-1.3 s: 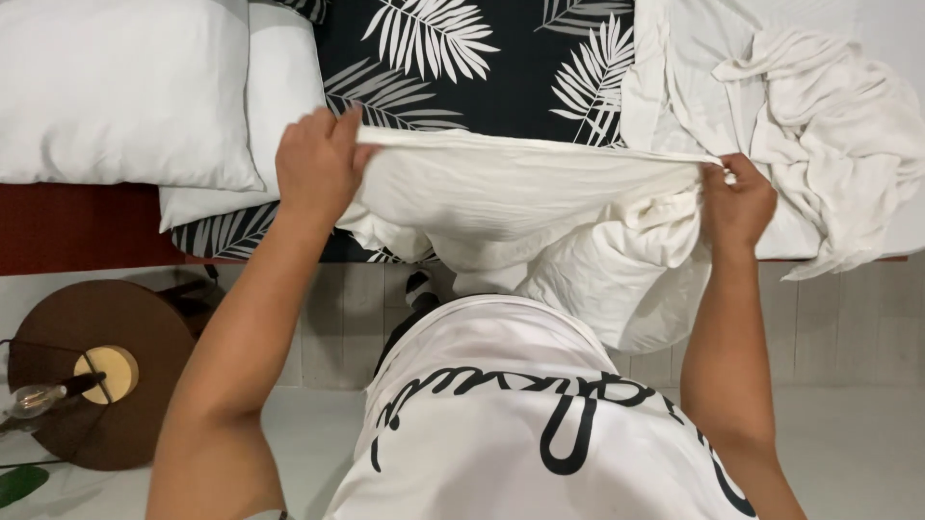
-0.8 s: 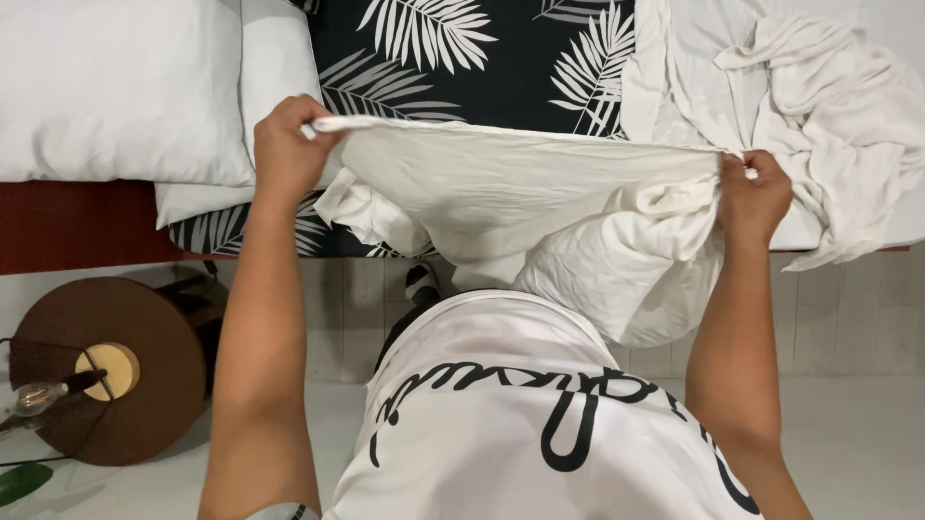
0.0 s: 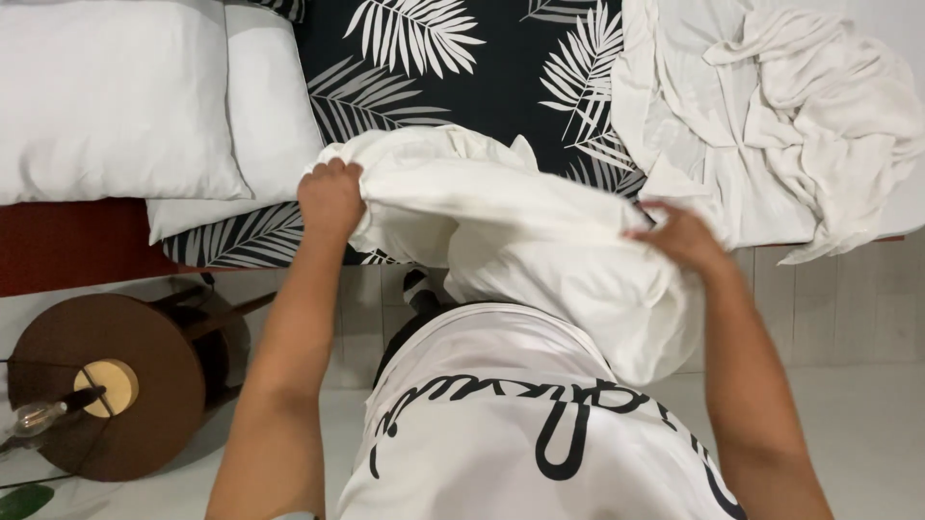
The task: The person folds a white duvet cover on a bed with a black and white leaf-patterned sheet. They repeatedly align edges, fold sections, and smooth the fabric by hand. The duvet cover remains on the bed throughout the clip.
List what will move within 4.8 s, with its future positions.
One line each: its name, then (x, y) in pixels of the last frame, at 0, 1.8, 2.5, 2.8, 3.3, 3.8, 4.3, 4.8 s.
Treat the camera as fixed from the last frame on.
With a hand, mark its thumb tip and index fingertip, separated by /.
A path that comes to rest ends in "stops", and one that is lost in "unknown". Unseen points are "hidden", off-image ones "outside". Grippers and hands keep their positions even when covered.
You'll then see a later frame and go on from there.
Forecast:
white duvet cover: (528, 231) outside (494, 120) (501, 62) (468, 164) (493, 171) (500, 168) (518, 163)
left hand: (353, 195)/(355, 178) outside (297, 181)/(290, 190) (170, 109)/(155, 84) (199, 246)/(191, 240) (497, 235)/(502, 224) (621, 307)/(632, 295) (672, 330)/(697, 290)
right hand: (621, 243)/(639, 217) outside (660, 221)/(660, 205) (767, 156)/(769, 128) (655, 271)/(664, 245) (756, 278)/(732, 264) (762, 304)/(732, 282) (774, 340)/(752, 315)

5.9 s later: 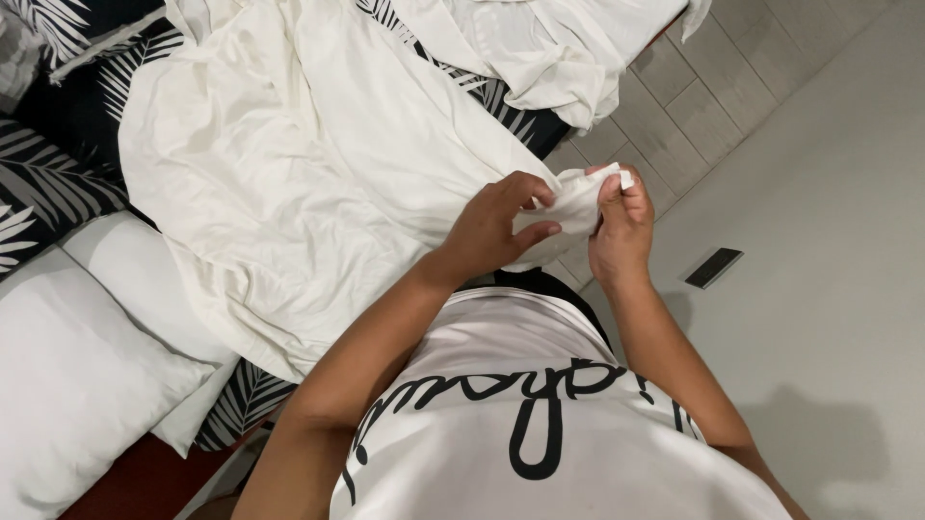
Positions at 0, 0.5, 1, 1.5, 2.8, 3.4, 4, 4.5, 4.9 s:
white duvet cover: (318, 173) (323, 162) (323, 164) (320, 164) (315, 164) (312, 171) (300, 184) (303, 175) (298, 168)
left hand: (557, 229)/(549, 198) (563, 214)/(556, 199) (566, 222)/(563, 215) (563, 204)/(559, 206) (536, 197)/(544, 192) (522, 166)/(524, 162) (492, 188)/(477, 187) (457, 150)/(458, 141) (455, 148)/(450, 146)
right hand: (617, 177)/(596, 176) (628, 199)/(608, 183) (612, 213)/(591, 200) (599, 211)/(594, 212) (603, 246)/(605, 245) (587, 247)/(588, 243) (636, 208)/(632, 207) (629, 221)/(626, 218) (675, 208)/(668, 207)

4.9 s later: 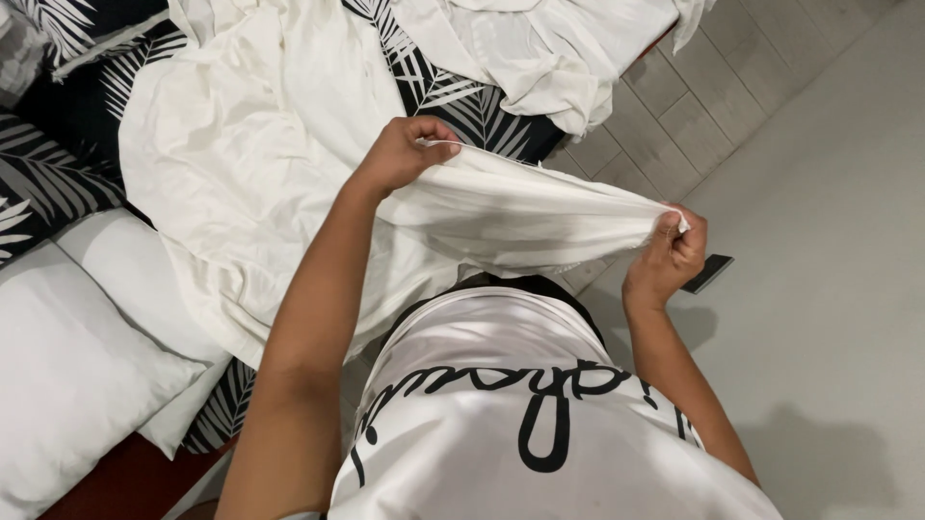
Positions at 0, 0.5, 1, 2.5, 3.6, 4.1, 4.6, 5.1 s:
white duvet cover: (303, 166) (286, 171) (293, 179) (319, 183) (320, 185) (316, 183) (312, 182) (299, 181)
left hand: (456, 152)/(452, 150) (444, 190)/(435, 179) (485, 211)/(482, 202) (505, 215)/(495, 205) (533, 218)/(524, 210) (521, 203)/(521, 194) (475, 151)/(475, 144) (433, 187)/(443, 189)
right hand: (669, 213)/(663, 213) (678, 185)/(654, 197) (514, 220)/(518, 226) (576, 233)/(584, 247) (574, 230)/(581, 246) (560, 239)/(572, 253) (549, 235)/(555, 244) (565, 214)/(577, 221)

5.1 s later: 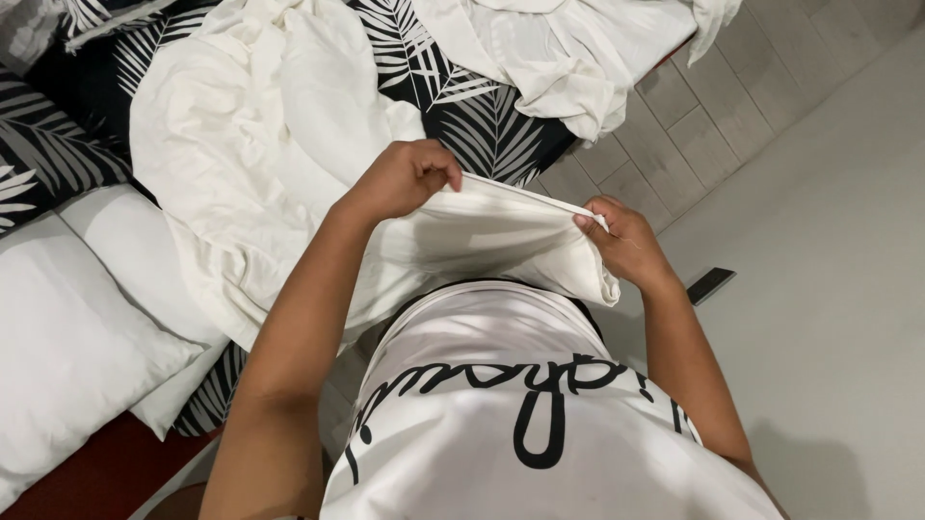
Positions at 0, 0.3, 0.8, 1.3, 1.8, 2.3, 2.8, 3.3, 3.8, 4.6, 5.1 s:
white duvet cover: (311, 166) (310, 166) (312, 164) (308, 164) (307, 170) (302, 170) (296, 182) (303, 180) (324, 220) (276, 293) (274, 298)
left hand: (445, 181)/(456, 183) (466, 206)/(465, 196) (466, 185)/(457, 180) (458, 189)/(451, 184) (458, 188)/(450, 182) (510, 213)/(503, 209) (499, 229)/(500, 221) (487, 178)/(491, 162) (250, 132)/(231, 120) (240, 315)/(193, 311) (376, 240)/(361, 233)
right hand: (575, 217)/(585, 225) (575, 218)/(583, 228) (554, 257)/(565, 257) (555, 245)/(559, 245) (564, 213)/(562, 212) (508, 229)/(510, 213) (514, 237)/(520, 236) (529, 239)/(543, 245) (560, 228)/(565, 228) (348, 156)/(372, 157) (374, 142)/(397, 146)

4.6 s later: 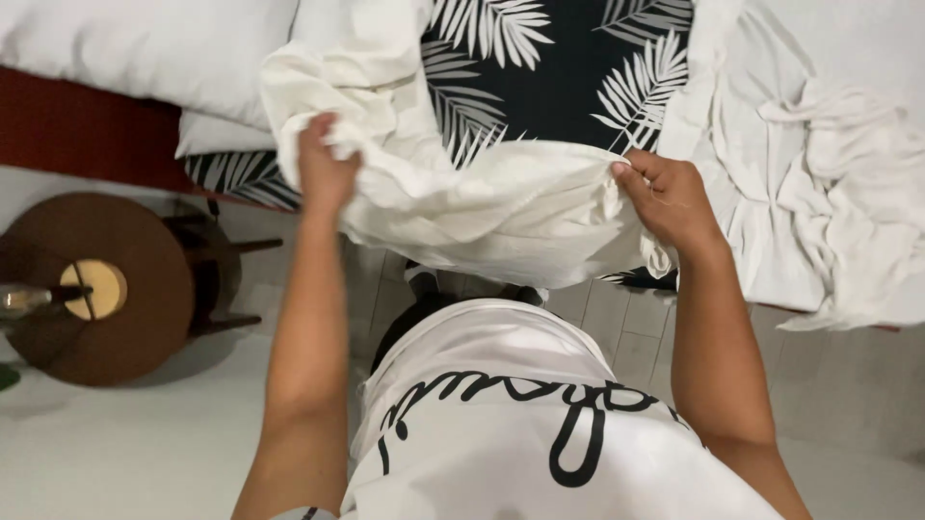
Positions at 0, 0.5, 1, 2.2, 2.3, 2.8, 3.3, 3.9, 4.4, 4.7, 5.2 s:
white duvet cover: (426, 181) (424, 183) (439, 179) (472, 188) (475, 187) (485, 187) (425, 150) (484, 165) (465, 148) (500, 167) (506, 164)
left hand: (360, 158)/(337, 119) (526, 223)/(521, 207) (476, 223)/(478, 216) (453, 177)/(438, 171) (454, 173)/(436, 173) (463, 196)/(428, 190) (538, 210)/(524, 202) (387, 225)/(393, 213) (581, 182)/(596, 166) (474, 105)/(480, 83) (390, 172)/(382, 144)
right hand: (617, 165)/(622, 181) (632, 174)/(637, 191) (664, 163)/(668, 184) (717, 175)/(721, 205) (718, 173)/(721, 204) (736, 176)/(729, 184) (571, 220)/(571, 181) (689, 196)/(689, 199) (644, 223)/(651, 227) (699, 255)/(696, 259) (758, 212)/(754, 230)

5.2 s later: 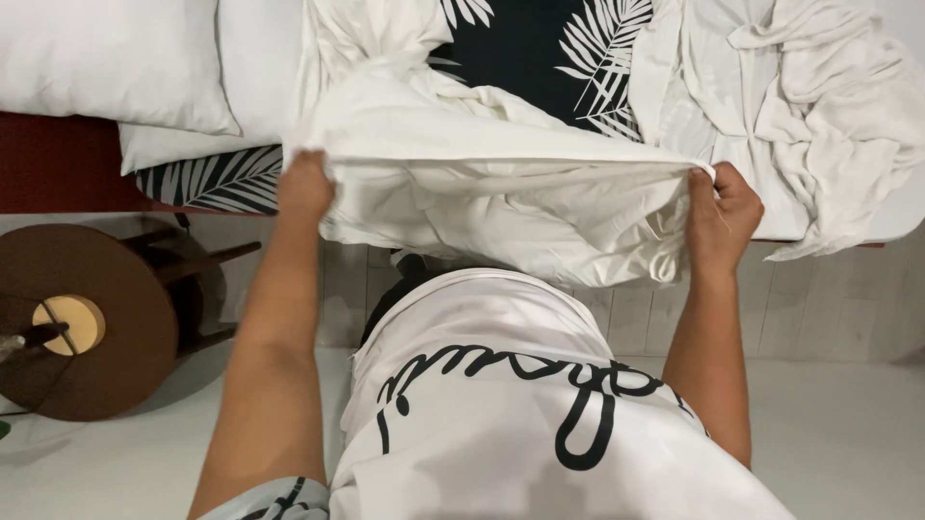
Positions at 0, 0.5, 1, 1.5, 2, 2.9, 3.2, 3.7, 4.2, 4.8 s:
white duvet cover: (448, 159) (410, 159) (424, 153) (423, 153) (420, 146) (402, 131) (399, 143) (403, 141) (424, 134) (431, 148)
left hand: (334, 184)/(321, 156) (499, 172)/(501, 161) (567, 153)/(584, 127) (524, 182)/(532, 171) (528, 175)/(527, 163) (465, 155)/(462, 155) (525, 180)/(519, 178) (467, 185)/(473, 171) (444, 171)/(448, 159) (473, 215)/(472, 204)
right hand: (700, 172)/(699, 190) (641, 147)/(644, 166) (609, 160)/(617, 179) (604, 159)/(614, 179) (594, 162)/(601, 178) (614, 181)/(618, 193) (543, 203)/(546, 195) (567, 193)/(580, 216) (591, 183)/(598, 206) (610, 160)/(615, 190)

